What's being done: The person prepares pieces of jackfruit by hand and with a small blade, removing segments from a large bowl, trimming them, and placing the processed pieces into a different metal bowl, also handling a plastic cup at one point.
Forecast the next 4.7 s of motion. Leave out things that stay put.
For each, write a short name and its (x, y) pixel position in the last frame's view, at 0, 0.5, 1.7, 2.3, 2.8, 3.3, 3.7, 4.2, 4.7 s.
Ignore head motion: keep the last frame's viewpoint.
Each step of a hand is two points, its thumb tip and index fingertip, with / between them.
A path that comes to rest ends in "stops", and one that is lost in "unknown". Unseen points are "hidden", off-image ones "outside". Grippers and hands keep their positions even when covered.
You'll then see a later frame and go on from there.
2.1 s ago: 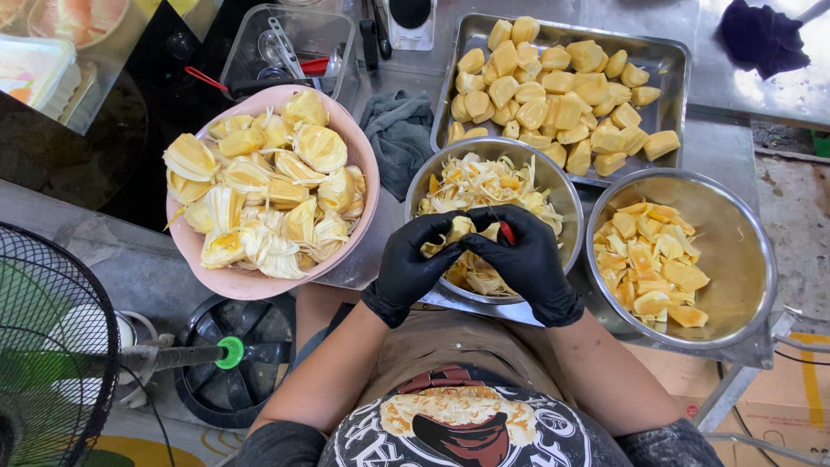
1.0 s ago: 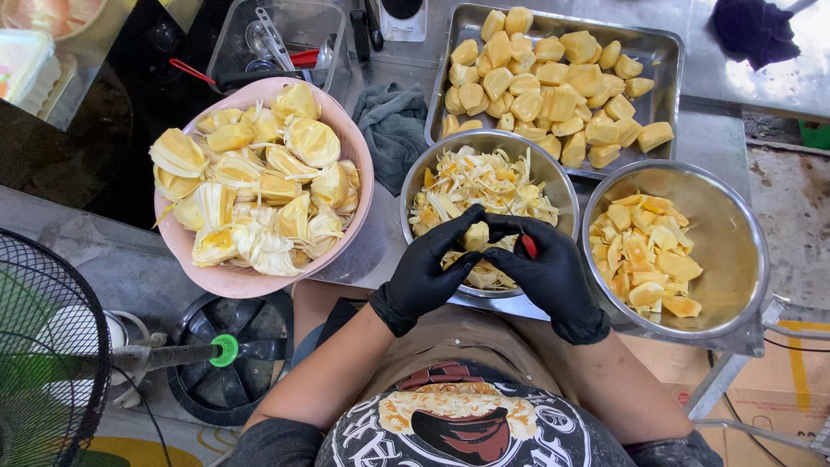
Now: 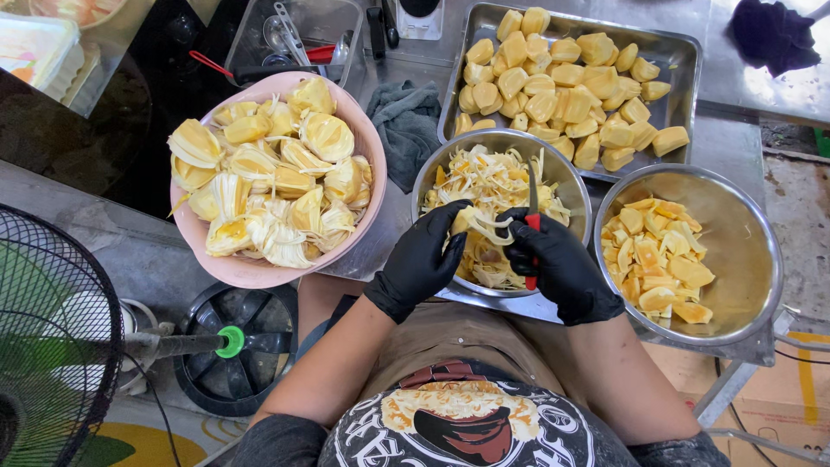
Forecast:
small red-handled knife: (533, 221) (506, 235) (527, 215) hidden hidden (519, 264) (502, 245) (520, 236) (509, 261)
plump yellow jackfruit pod: (464, 221) (470, 234) (457, 222) (462, 229) (453, 225) (446, 207) (449, 210) (486, 239) (474, 221)
left hand: (462, 237)/(463, 204) (470, 251)/(469, 220) (460, 241)/(461, 207) (469, 244)/(463, 210) (447, 228)/(464, 206) (435, 216)/(442, 198) (442, 218)/(443, 194) (482, 259)/(483, 213) (470, 241)/(467, 207)
right hand: (511, 225)/(502, 225) (478, 245)/(481, 212) (493, 227)/(514, 196) (480, 234)/(472, 192) (488, 223)/(478, 193) (504, 228)/(487, 196) (496, 232)/(466, 217) (502, 239)/(492, 228) (516, 243)/(486, 222)

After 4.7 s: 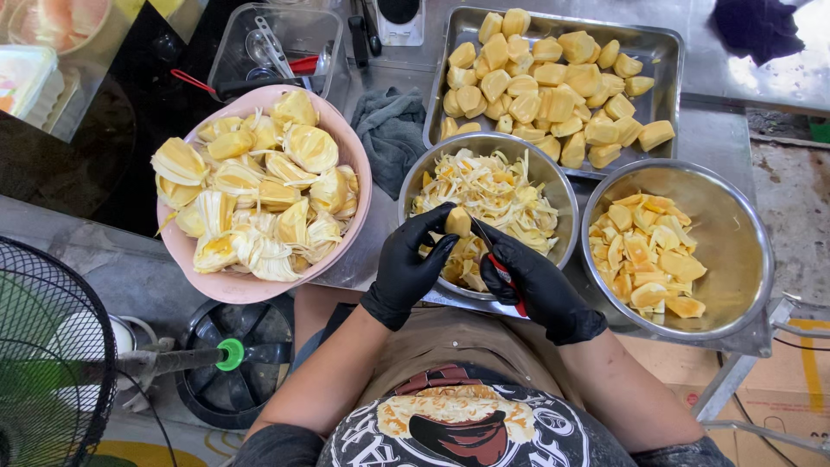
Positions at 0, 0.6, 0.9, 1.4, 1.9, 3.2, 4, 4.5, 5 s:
small red-handled knife: (494, 259) (481, 266) (490, 298) (495, 228) (497, 224) (529, 225) (624, 258) (522, 247) (531, 213)
plump yellow jackfruit pod: (458, 222) (450, 224) (435, 210) (455, 217) (450, 225) (481, 213) (572, 154) hidden hidden
thin pale jackfruit segment: hidden hidden hidden hidden hidden hidden hidden (493, 256) (496, 220)
left hand: (454, 241)/(449, 208) (448, 242)/(443, 214) (433, 228)/(428, 205) (450, 232)/(449, 210) (438, 236)/(445, 222) (472, 221)/(471, 199) (565, 161)/(570, 141) (414, 206)/(421, 180) (495, 250)/(478, 239)
right hand: (499, 242)/(470, 222) (480, 259)/(463, 228) (474, 275)/(457, 246) (466, 234)/(463, 224) (467, 230)/(468, 220) (502, 227)/(503, 194) (597, 260)/(598, 235) (505, 267)/(502, 248) (515, 208)/(499, 201)

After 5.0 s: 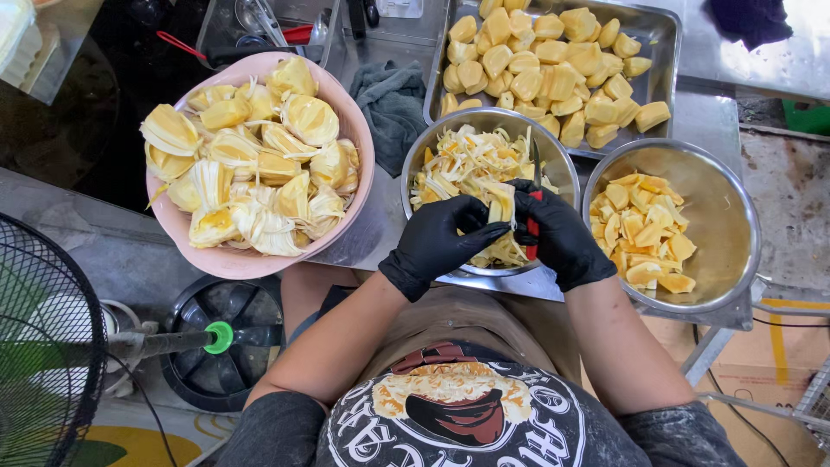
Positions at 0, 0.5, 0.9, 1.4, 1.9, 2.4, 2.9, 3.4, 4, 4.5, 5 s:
small red-handled knife: (536, 197) (538, 213) (535, 202) (535, 205) (524, 215) (535, 216) (518, 222) (515, 225) (492, 238) (489, 251) (512, 226)
thin pale jackfruit segment: (501, 204) (513, 188) (506, 188) (507, 189) (489, 207) (460, 188) (460, 197) (455, 196) (465, 202) stops
left hand: (500, 234)/(483, 222) (463, 220)/(454, 219) (472, 218)/(444, 198) (478, 222)/(464, 190) (486, 237)/(477, 208) (451, 195)/(459, 188) (449, 198)/(459, 181) (449, 211)/(451, 189) (461, 220)/(461, 202) (456, 222)/(453, 204) (454, 221)/(452, 204)
right hand: (520, 192)/(503, 185) (530, 187)/(511, 186) (509, 204)/(507, 181) (505, 207)/(509, 188) (494, 221)/(496, 206) (513, 213)/(513, 199) (482, 224)/(489, 193) (490, 223)/(481, 193) (494, 228)/(473, 199) (489, 241)/(471, 207) (487, 234)/(487, 204)

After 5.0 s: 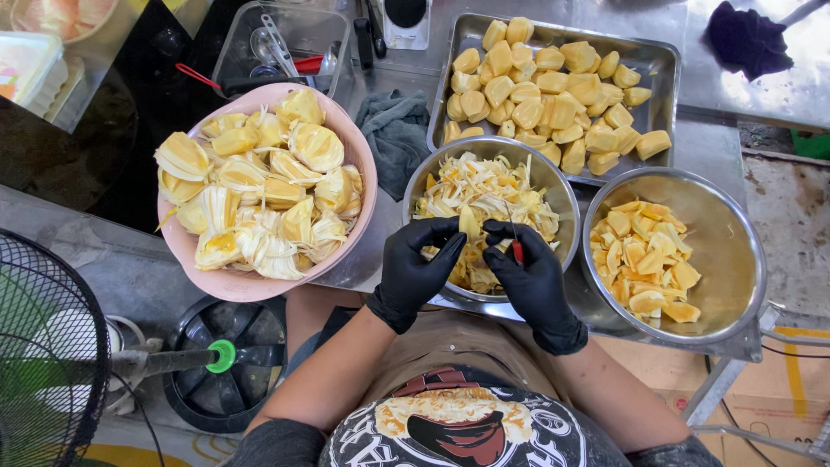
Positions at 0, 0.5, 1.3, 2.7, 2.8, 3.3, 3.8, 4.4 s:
small red-handled knife: (516, 246) (508, 235) (509, 240) (568, 233) (550, 245) (576, 255) stops
thin pale jackfruit segment: (468, 223) (475, 235) (474, 237) (541, 237) (516, 234) (548, 240) hidden hidden
left hand: (460, 241)/(459, 225) (463, 237)/(472, 225) (468, 238)/(464, 226) (469, 235)/(468, 219) (501, 245)/(499, 233) (504, 267)/(493, 256) (315, 168)/(324, 145) (322, 184)/(309, 156)
right hand: (492, 254)/(492, 225) (490, 238)/(486, 233) (488, 247)/(485, 230) (540, 237)/(537, 219) (515, 255)/(521, 226) (553, 255)/(558, 231) unknown

